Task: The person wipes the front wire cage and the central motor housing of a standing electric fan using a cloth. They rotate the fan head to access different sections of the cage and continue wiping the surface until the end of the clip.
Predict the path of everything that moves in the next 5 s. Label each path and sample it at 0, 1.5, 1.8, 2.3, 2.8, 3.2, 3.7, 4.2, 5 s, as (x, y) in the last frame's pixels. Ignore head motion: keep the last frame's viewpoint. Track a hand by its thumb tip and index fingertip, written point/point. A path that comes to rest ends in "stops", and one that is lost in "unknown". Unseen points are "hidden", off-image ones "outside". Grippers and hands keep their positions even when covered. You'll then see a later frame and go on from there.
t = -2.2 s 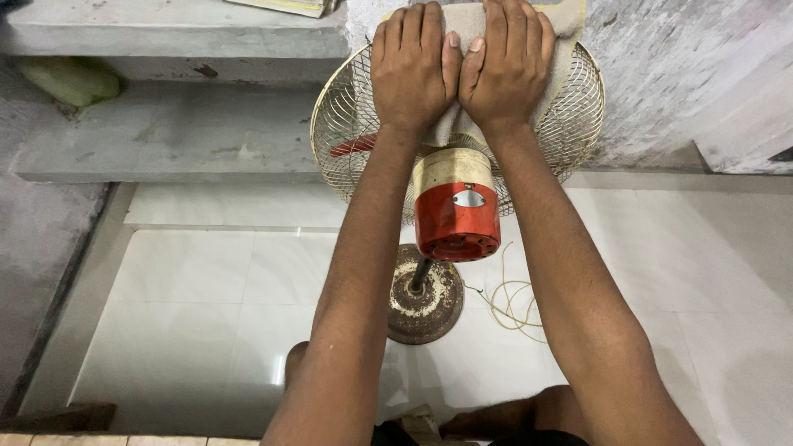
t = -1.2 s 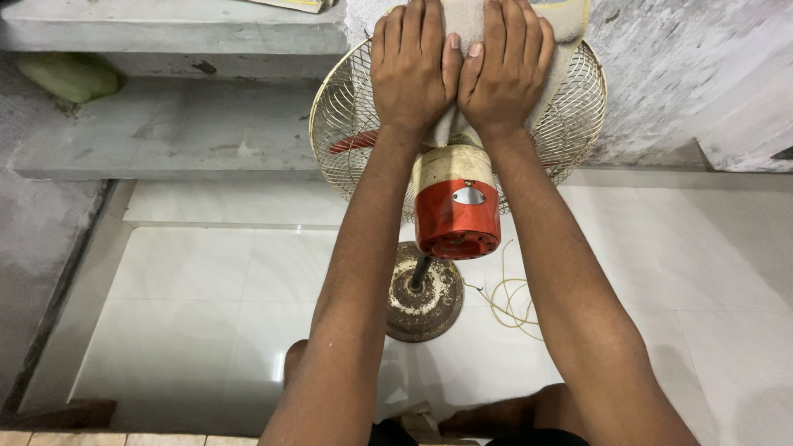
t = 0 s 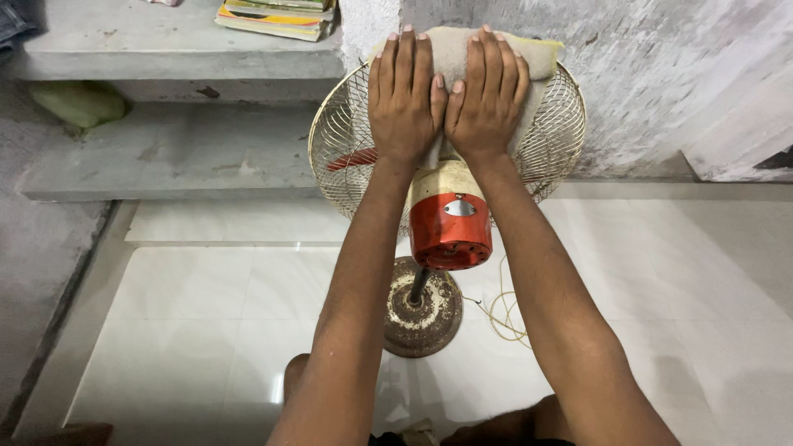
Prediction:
grey cloth with yellow trim: (468, 81) (451, 82) (450, 84) (446, 87) (446, 108) (443, 111) (437, 117) (436, 124) (434, 137)
left hand: (435, 76)/(420, 37) (439, 88)/(424, 46) (438, 89)/(424, 47) (434, 96)/(422, 56) (429, 129)/(426, 92) (430, 130)/(425, 95) (427, 138)/(426, 108) (424, 146)/(427, 119) (419, 162)/(422, 148)
right hand: (462, 81)/(477, 40) (456, 93)/(480, 56) (454, 95)/(478, 59) (453, 106)/(471, 72) (452, 119)/(458, 87) (452, 123)/(455, 96) (449, 127)/(453, 115) (443, 139)/(448, 129) (446, 157)/(442, 144)

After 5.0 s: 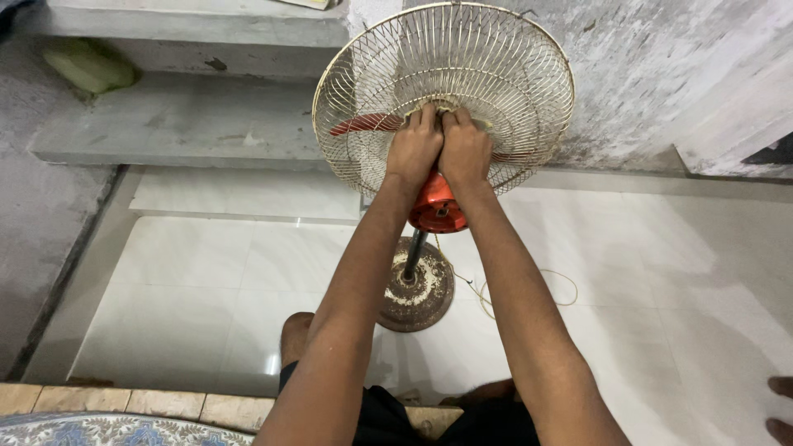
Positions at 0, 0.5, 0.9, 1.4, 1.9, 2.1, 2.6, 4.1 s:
right hand: (451, 131)/(448, 118) (448, 126)/(447, 119) (452, 124)/(455, 114) (457, 119)/(456, 102) (450, 126)/(450, 112) (448, 129)/(448, 114) (455, 122)/(469, 130) (450, 129)/(454, 120)

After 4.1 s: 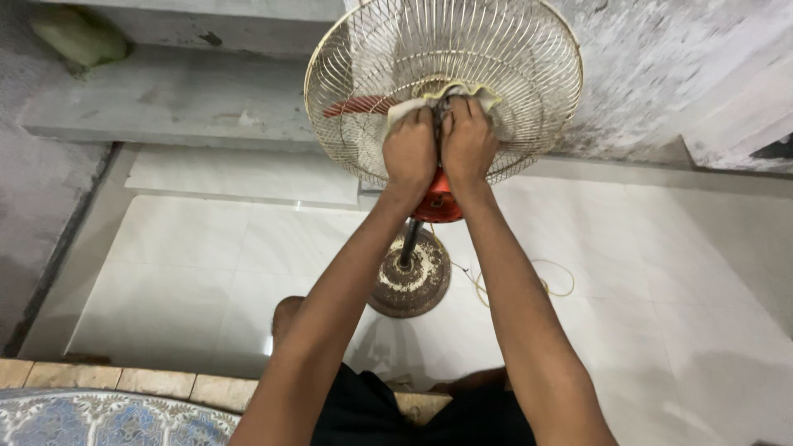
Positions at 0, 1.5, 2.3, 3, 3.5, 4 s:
grey cloth with yellow trim: (442, 102) (446, 102) (444, 88) (448, 102) (461, 99) (451, 99)
left hand: (431, 122)/(427, 115) (440, 113)/(433, 99) (450, 115)/(444, 79) (453, 110)/(445, 97) (480, 121)/(478, 101) (449, 114)/(436, 100)
right hand: (448, 117)/(452, 107) (442, 115)/(453, 101) (450, 103)/(470, 77) (446, 109)/(458, 101) (469, 110)/(489, 109) (456, 112)/(467, 100)

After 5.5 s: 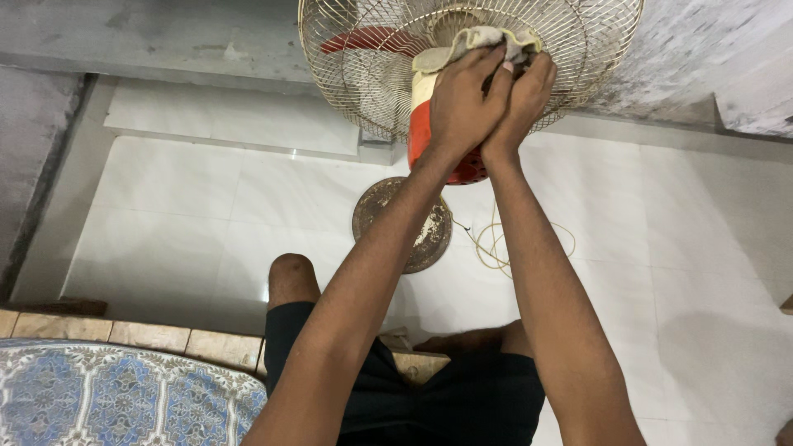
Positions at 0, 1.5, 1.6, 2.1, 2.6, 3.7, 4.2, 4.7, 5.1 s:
grey cloth with yellow trim: (481, 47) (480, 38) (483, 40) (511, 28) (524, 19) outside (518, 31) (520, 26) outside
left hand: (505, 69)/(502, 46) (492, 59)/(486, 35) (498, 60)/(491, 36) (497, 56)/(479, 22) (481, 56)/(477, 57) (482, 70)/(478, 65) (483, 64)/(474, 69) (489, 72)/(478, 73) (492, 79)/(484, 75)
right hand: (507, 61)/(522, 61) (494, 54)/(499, 42) (496, 57)/(506, 47) (506, 50)/(540, 29) (530, 43)/(574, 19) (511, 5)/outside (484, 49)/(487, 20) (498, 49)/(501, 17) outside

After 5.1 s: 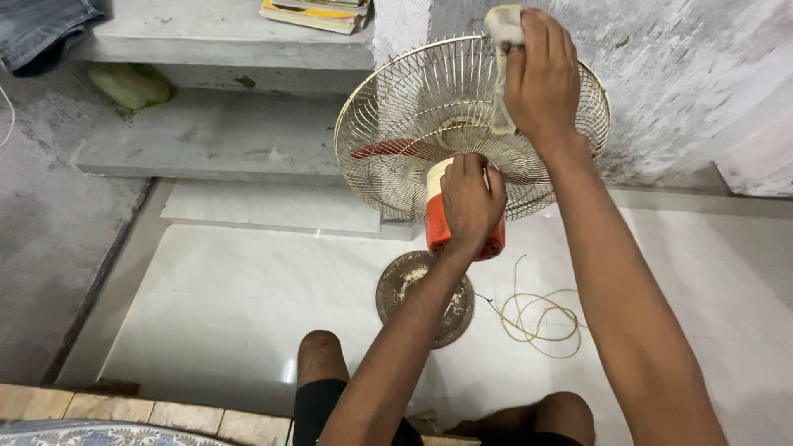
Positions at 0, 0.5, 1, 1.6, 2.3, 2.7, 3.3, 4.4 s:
grey cloth with yellow trim: (508, 57) (517, 62) (506, 117) (502, 70) (488, 48) (485, 88) (477, 110) (480, 150)
left hand: (491, 167)/(484, 165) (492, 167)/(485, 165) (487, 159)/(482, 169) (491, 162)/(484, 165) (484, 158)/(484, 168) (472, 158)/(471, 170) (472, 153)/(469, 168) (462, 155)/(458, 166)
right hand: (520, 48)/(526, 15) (511, 83)/(520, 53) (490, 135)/(490, 106) (514, 86)/(502, 57) (496, 79)/(479, 53) (479, 120)/(468, 91) (471, 145)/(464, 116) (469, 162)/(474, 152)

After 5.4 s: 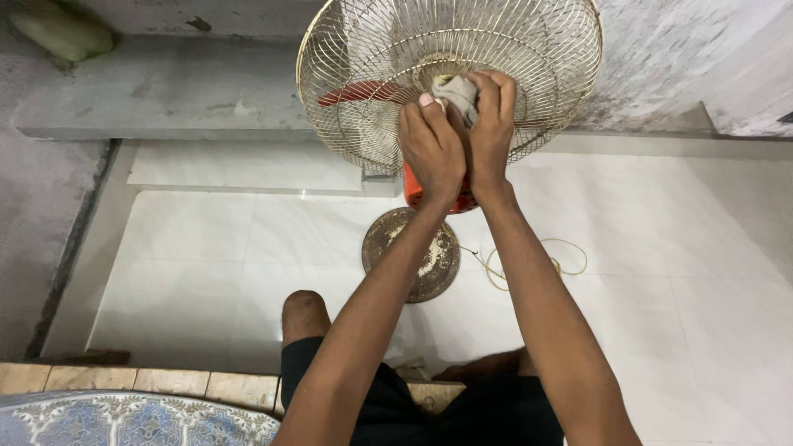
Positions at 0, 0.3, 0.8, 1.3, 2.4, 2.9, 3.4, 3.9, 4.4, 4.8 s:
grey cloth with yellow trim: (460, 95) (473, 98) (482, 99) (430, 85) (444, 89) (435, 88) (448, 86) (447, 85) (439, 92) (444, 86)
left hand: (429, 100)/(433, 116) (429, 100)/(436, 120) (427, 101)/(435, 115) (424, 105)/(433, 116) (449, 104)/(428, 98) (436, 102)/(410, 91) (460, 107)/(450, 94) (459, 108)/(448, 95) (430, 105)/(395, 86) (438, 103)/(425, 80)
right hand: (446, 103)/(470, 76) (466, 104)/(490, 96) (482, 105)/(501, 103) (439, 112)/(443, 83) (452, 105)/(450, 86) (438, 109)/(433, 89) (464, 103)/(481, 97) (465, 105)/(474, 87) (446, 109)/(444, 80) (452, 102)/(454, 77)

